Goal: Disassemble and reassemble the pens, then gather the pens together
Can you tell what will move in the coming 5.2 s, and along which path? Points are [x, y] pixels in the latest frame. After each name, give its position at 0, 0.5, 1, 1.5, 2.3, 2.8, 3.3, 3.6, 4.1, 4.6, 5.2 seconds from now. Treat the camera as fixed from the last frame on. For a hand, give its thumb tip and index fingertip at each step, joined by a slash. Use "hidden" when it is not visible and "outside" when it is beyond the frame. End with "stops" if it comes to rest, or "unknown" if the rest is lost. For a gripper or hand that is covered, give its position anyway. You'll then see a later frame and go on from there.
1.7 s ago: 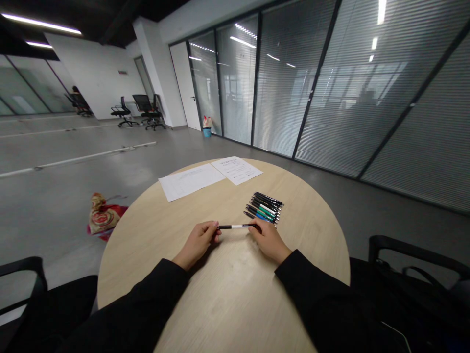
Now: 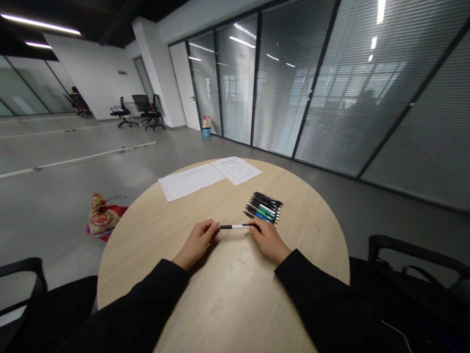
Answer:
left hand: [220, 222]/[217, 237] [222, 227]/[220, 227] [221, 223]/[216, 236] [223, 227]/[220, 228] [221, 224]/[216, 235] [221, 224]/[216, 235] [222, 224]/[217, 234] [221, 224]/[217, 234] [221, 223]/[216, 236] [220, 222]/[215, 238] [218, 220]/[212, 241]

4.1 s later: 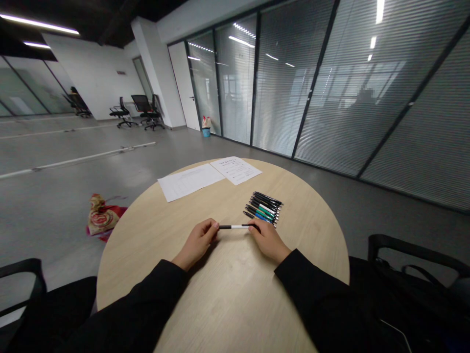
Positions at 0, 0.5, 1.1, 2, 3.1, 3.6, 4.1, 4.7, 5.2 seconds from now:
left hand: [221, 223]/[216, 236] [220, 222]/[215, 238] [218, 220]/[212, 241] [215, 221]/[208, 237] [221, 236]/[214, 243] [222, 233]/[213, 237] [219, 226]/[217, 217] [222, 228]/[224, 227] [220, 228]/[220, 222]

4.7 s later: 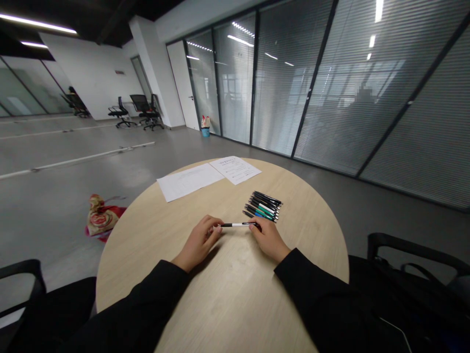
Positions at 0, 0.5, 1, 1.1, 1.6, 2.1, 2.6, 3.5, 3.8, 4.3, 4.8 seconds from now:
white pen barrel with black grip: [238, 225] [238, 225] [238, 226] [238, 226] [238, 228] [238, 227] [239, 226] [245, 220] [247, 216] [240, 226] [240, 228]
thin ink refill: hidden hidden hidden hidden hidden hidden hidden [223, 224] [216, 217] [223, 220] [227, 226]
left hand: [221, 228]/[224, 227] [220, 228]/[220, 222] [223, 231]/[222, 226] [223, 231]/[223, 227] [222, 232]/[223, 231] [222, 232]/[223, 233] [221, 231]/[221, 232] [216, 226]/[220, 228] [206, 220]/[209, 221] [216, 225]/[217, 226] [220, 230]/[222, 231]
right hand: [250, 225]/[247, 227] [251, 226]/[247, 228] [250, 226]/[246, 227] [250, 226]/[246, 227] [250, 227]/[246, 228] [251, 226]/[245, 226] [252, 225]/[247, 225] [258, 218]/[253, 218] [259, 218]/[255, 217] [252, 228]/[248, 226] [252, 233]/[248, 229]

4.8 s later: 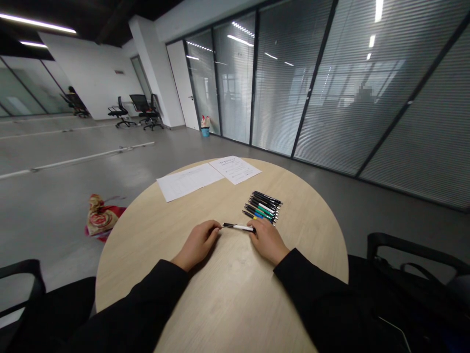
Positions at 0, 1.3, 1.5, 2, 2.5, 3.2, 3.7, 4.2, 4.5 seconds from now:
thin ink refill: [227, 226] [233, 231] stops

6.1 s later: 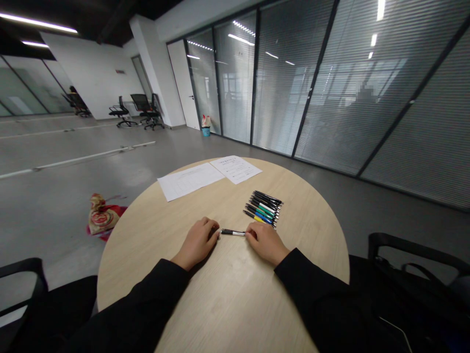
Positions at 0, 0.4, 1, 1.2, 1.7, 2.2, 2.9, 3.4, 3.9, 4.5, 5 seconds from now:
white pen barrel with black grip: [237, 233] [237, 233] [237, 233] [237, 233] [238, 234] [243, 227] [248, 217] [248, 217] [246, 221] [240, 225] [239, 226]
thin ink refill: [235, 230] [235, 231] [234, 228] [234, 228] [223, 218] [219, 216] [218, 214] [218, 214] [218, 218] [220, 223] hidden
left hand: [219, 232]/[219, 231] [219, 232]/[219, 231] [220, 231]/[221, 225] [221, 230]/[225, 231] [214, 223]/[215, 227] [211, 222]/[212, 225] [208, 220]/[209, 224] [208, 221]/[210, 224] [205, 221]/[208, 222] [217, 228]/[220, 225] [217, 227]/[219, 230]
right hand: [248, 234]/[249, 238] [249, 232]/[249, 237] [249, 229]/[249, 234] [248, 229]/[248, 234] [247, 234]/[244, 223] [252, 230]/[251, 231] [257, 223]/[255, 222] [257, 222]/[255, 222] [257, 224]/[253, 223] [250, 228]/[246, 228] [249, 230]/[245, 229]

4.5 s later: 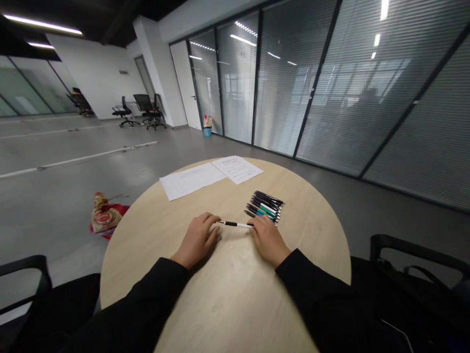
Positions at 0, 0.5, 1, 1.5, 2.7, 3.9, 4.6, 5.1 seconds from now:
small pen tip cone: [220, 237] [220, 237] [220, 237] [220, 237] [220, 237] [222, 227] [227, 217] [228, 217]
left hand: [218, 228]/[221, 224] [218, 226]/[220, 229] [219, 225]/[221, 230] [216, 224]/[218, 223] [215, 225]/[216, 227] [220, 228]/[222, 229] [223, 237]/[226, 241] [217, 228]/[219, 229]

